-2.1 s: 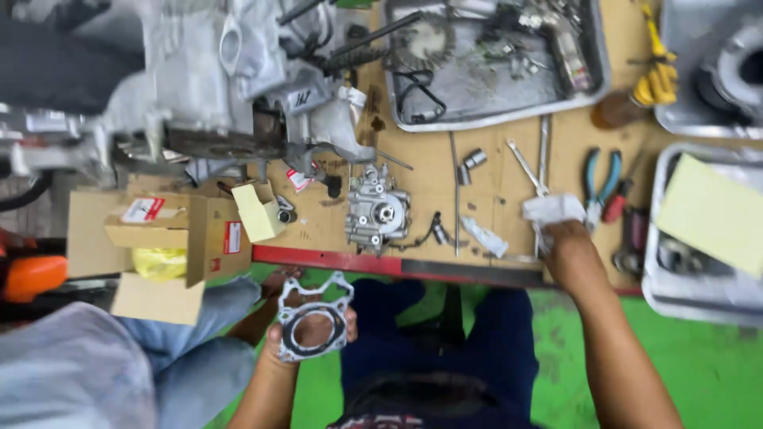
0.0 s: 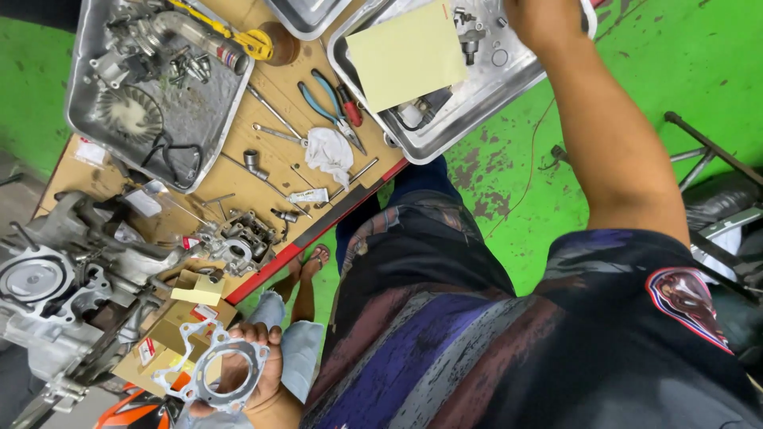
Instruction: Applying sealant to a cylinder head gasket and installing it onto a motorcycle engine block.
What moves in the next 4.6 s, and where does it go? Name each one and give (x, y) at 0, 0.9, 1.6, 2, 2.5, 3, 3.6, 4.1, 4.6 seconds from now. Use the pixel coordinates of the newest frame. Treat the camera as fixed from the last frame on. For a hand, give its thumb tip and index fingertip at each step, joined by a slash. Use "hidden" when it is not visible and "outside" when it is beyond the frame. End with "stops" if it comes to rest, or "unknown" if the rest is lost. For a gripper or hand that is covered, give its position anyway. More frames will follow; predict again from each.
metal cylinder head gasket: (217, 365) (222, 389) (216, 421) outside (227, 425) (219, 412) (180, 425) outside outside
left hand: (193, 411)/(240, 338) outside/(238, 355) outside/(226, 396) outside/(226, 416) outside/(232, 413) outside/(225, 396) outside/(186, 408) outside/(207, 419) outside
right hand: (511, 14)/(508, 7) (499, 3)/(485, 2) (464, 14)/(466, 13) (471, 19)/(461, 20) outside (238, 150)/(230, 132) outside outside outside

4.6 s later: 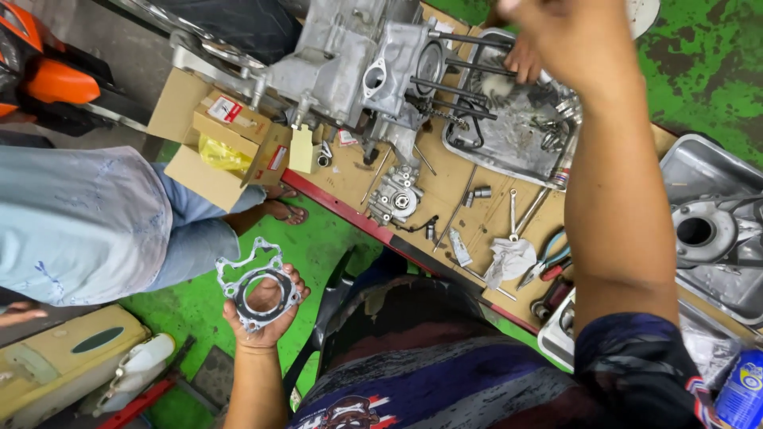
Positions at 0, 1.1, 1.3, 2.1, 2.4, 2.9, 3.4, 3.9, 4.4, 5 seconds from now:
metal cylinder head gasket: (259, 286) (257, 286) (259, 280) (264, 273) (256, 277) (259, 274) (262, 265) (265, 264) (266, 263) (276, 257)
left hand: (226, 302)/(274, 279) (234, 302)/(285, 267) (237, 294)/(283, 262) (246, 286)/(287, 256) (238, 291)/(278, 262) (233, 296)/(274, 263) (234, 286)/(277, 257) (235, 285)/(285, 253) (239, 283)/(279, 256) (249, 273)/(289, 251)
right hand: (492, 9)/(500, 19) (454, 18)/(472, 17) outside (534, 109)/(528, 108) (519, 110)/(520, 105) (539, 115)/(541, 103) (516, 116)/(521, 111) (479, 99)/(482, 115) (456, 101)/(475, 110) (451, 96)/(456, 110)

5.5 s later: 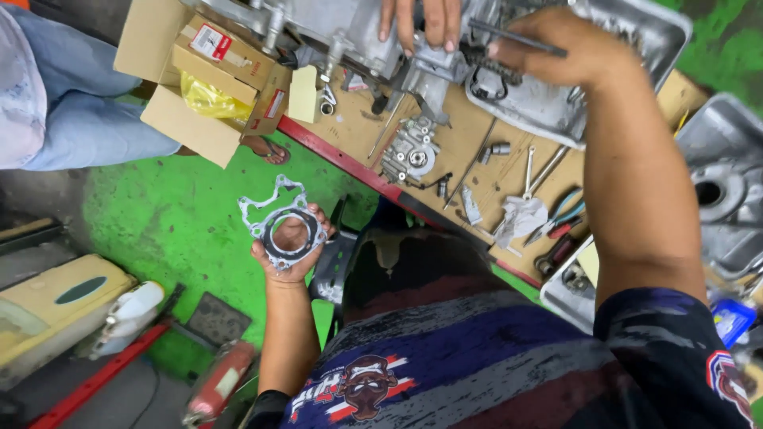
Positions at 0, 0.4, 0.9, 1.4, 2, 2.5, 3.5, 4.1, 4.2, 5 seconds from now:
metal cylinder head gasket: (285, 225) (311, 212) (340, 211) (371, 257) (372, 273) (399, 293) (534, 261) (537, 264) (562, 239) (579, 78)
crumpled white rag: (521, 219) (521, 219) (493, 223) (499, 214) (500, 217) (500, 218) (530, 256) stops
left hand: (255, 243)/(299, 218) (282, 220)/(335, 203) (304, 215)/(361, 207) (339, 267)/(389, 252) (331, 307)/(398, 259) (363, 321)/(438, 277) (491, 285)/(540, 225) (490, 305)/(560, 229) (513, 290)/(532, 204) (424, 246)/(422, 209)
right hand: (491, 49)/(508, 64) (576, 186)/(571, 175) (505, 224)/(506, 211) (516, 221)/(508, 206) (519, 221)/(512, 216) (523, 225)/(507, 217) (517, 292)/(614, 231) (515, 291)/(601, 234) (534, 270)/(669, 214) (562, 93)/(648, 61)

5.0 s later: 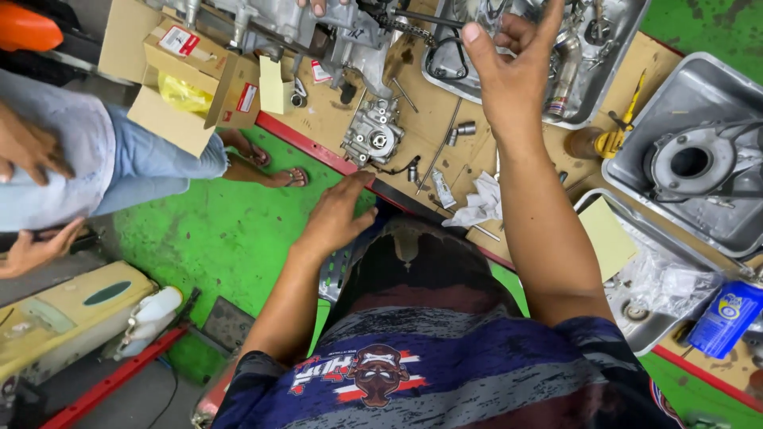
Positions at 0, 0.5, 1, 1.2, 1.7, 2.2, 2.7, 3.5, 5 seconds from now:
metal cylinder head gasket: (491, 17) (463, 10) (452, 11) (451, 8) (452, 8) (454, 3) (453, 1) outside outside
left hand: (376, 212)/(373, 175) (348, 200)/(352, 166) (344, 202)/(343, 171) (344, 203)/(343, 172) (344, 204)/(343, 174) (344, 205)/(342, 174) (344, 205)/(342, 174) (340, 207)/(339, 177) (350, 209)/(352, 182)
right hand: (475, 33)/outside (446, 28)/outside (429, 32)/(516, 1) (428, 35)/(515, 1) (428, 30)/(516, 0) (425, 29)/outside (423, 27)/outside (421, 22)/outside (413, 9)/(461, 1)

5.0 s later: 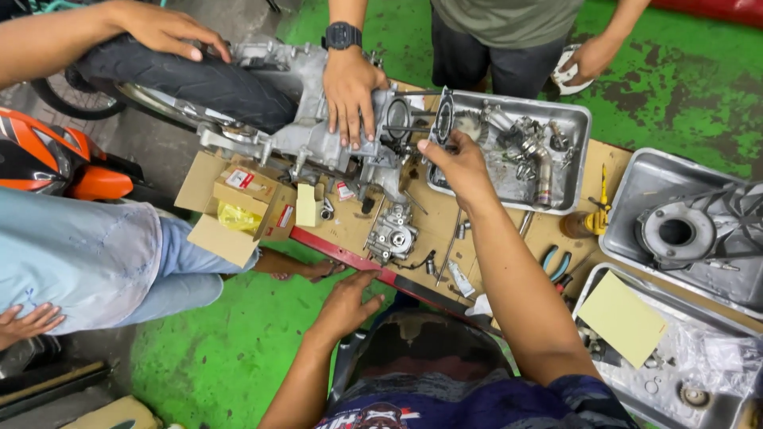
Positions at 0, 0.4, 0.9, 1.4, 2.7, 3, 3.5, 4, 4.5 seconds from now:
metal cylinder head gasket: (444, 122) (442, 126) hidden hidden (436, 113) (431, 112) (418, 125) stops
timing chain: (405, 148) (405, 148) (405, 148) (422, 160) (397, 158) hidden hidden hidden (393, 154)
left hand: (382, 298)/(382, 274) (391, 292)/(388, 265) (435, 213)/(425, 187) (446, 177)/(443, 155) (428, 178)/(431, 161) (423, 199)/(425, 184) (406, 241)/(405, 222) (425, 215)/(423, 199) (436, 167)/(429, 167)
right hand: (421, 142)/(453, 135) (423, 145)/(453, 131) (419, 146)/(454, 121) (424, 143)/(436, 140) (415, 136)/(442, 130) (409, 138)/(451, 124) (399, 143)/(444, 117) (399, 141)/(437, 120) (403, 139)/(434, 122)

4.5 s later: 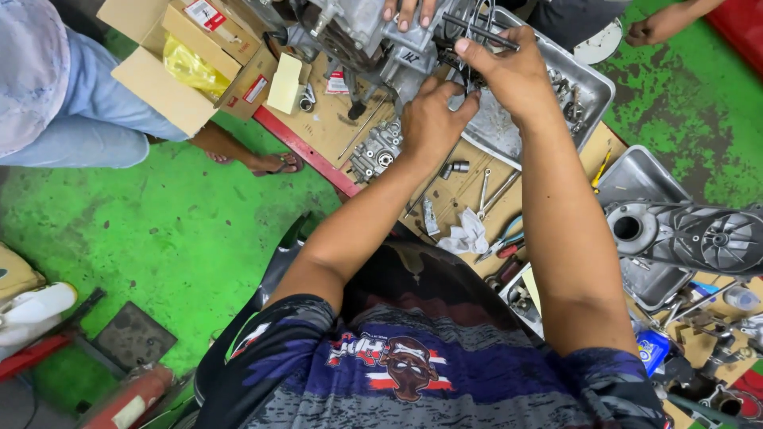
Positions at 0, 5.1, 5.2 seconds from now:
metal cylinder head gasket: (479, 31) (460, 37) (477, 37)
right hand: (461, 44)/(496, 38) (411, 84)/(434, 73) (410, 83)/(432, 74)

